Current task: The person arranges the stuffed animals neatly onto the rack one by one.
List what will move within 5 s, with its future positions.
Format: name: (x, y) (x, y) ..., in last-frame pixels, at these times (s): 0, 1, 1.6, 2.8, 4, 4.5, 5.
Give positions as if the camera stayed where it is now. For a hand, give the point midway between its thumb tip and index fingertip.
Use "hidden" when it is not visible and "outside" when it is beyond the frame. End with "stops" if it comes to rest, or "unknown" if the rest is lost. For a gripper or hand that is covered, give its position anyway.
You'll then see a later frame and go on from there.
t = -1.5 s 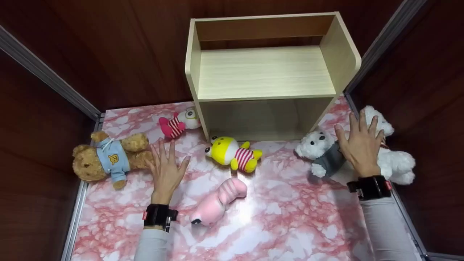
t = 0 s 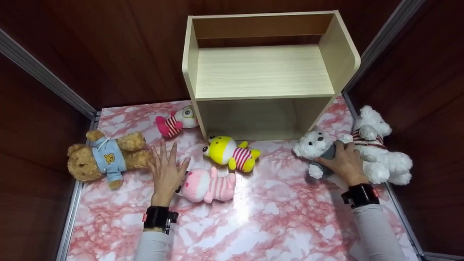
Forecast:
white teddy bear in grey-green sweater: (330, 158) (324, 158) (290, 154) (257, 145) (268, 132) (280, 120) (280, 113)
left hand: (186, 149) (195, 148) (230, 146) (250, 148) (250, 137) (245, 148) (243, 155)
right hand: (330, 149) (324, 149) (295, 142) (275, 138) (278, 132) (289, 117) (290, 107)

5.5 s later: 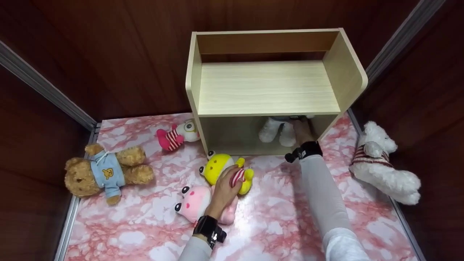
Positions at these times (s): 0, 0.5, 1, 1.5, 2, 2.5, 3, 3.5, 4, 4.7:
white teddy bear in grey-green sweater: (281, 127) (280, 125) (282, 130) (287, 139) stops
white teddy bear in striped flag sweater: (379, 164) (379, 164) (379, 164) (379, 164) (381, 161) (379, 161) (372, 160) (373, 149) (379, 142) (305, 145)
left hand: (244, 172) (244, 172) (245, 172) (245, 173) (246, 174) (246, 175) (247, 176) (250, 174) (260, 171) (276, 165)

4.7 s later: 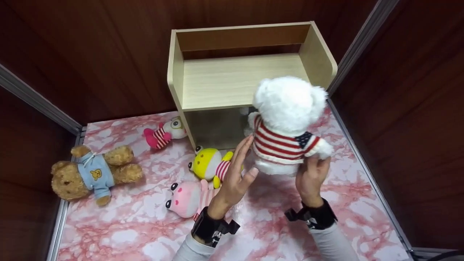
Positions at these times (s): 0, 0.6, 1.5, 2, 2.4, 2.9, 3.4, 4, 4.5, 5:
white teddy bear in striped flag sweater: (285, 132) (253, 141) (239, 152) (237, 159) (238, 162) (238, 159) (243, 158) (247, 155) (248, 151) (248, 143)
left hand: (258, 150) (240, 141) (226, 138) (223, 145) (225, 145) (227, 141) (221, 137) (238, 158) (242, 152) (228, 145)
right hand: (320, 146) (276, 154) (263, 163) (263, 148) (253, 153) (250, 154) (254, 154) (257, 151) (256, 152) (255, 144)

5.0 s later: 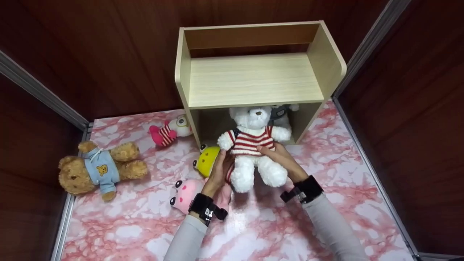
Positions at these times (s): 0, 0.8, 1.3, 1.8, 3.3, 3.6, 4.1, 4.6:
white teddy bear in striped flag sweater: (254, 142) (237, 124) (239, 122) (240, 121) (243, 122) stops
left hand: (233, 144) (238, 164) (235, 163) (235, 164) (235, 165) (235, 164) (237, 164) (221, 157)
right hand: (261, 143) (248, 114) (251, 109) (253, 119) (257, 124) (260, 121) (258, 133) (266, 137)

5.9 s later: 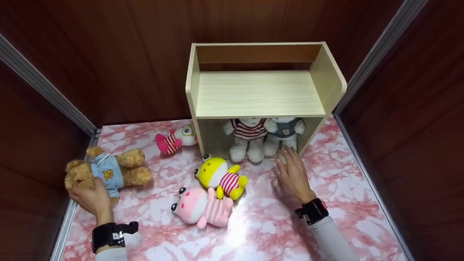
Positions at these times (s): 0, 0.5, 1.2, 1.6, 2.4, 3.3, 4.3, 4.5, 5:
brown teddy bear in blue hoodie: (107, 174) (106, 174) (110, 174) (111, 173) (121, 165) (190, 172) (233, 163) (233, 164) (238, 159)
left hand: (88, 178) (93, 180) (116, 182) (128, 184) (120, 178) (177, 174) (226, 159) (227, 160) (228, 154)
right hand: (282, 153) (284, 155) (290, 152) (290, 152) (289, 153) (263, 159) (242, 162) (239, 163) (247, 157)

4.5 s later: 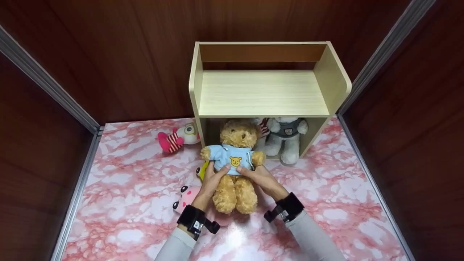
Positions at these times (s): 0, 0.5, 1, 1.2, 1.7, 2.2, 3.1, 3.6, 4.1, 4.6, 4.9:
brown teddy bear in blue hoodie: (235, 164) (240, 159) (262, 156) (262, 157) (242, 152) (230, 144) (224, 138) (224, 137) (223, 134) stops
yellow frog plush in striped shirt: (203, 171) (203, 171) (214, 173) (213, 174) (187, 176) (185, 169) stops
light pink frog plush: (188, 200) (188, 200) (197, 204) (192, 206) (163, 209) stops
left hand: (229, 159) (230, 154) (244, 178) (241, 182) (209, 178) (209, 174) (235, 152) (232, 150) (235, 146) (236, 141) (235, 144)
right hand: (241, 163) (250, 157) (270, 157) (269, 160) (250, 154) (237, 140) (234, 131) (239, 144) (243, 149) stops

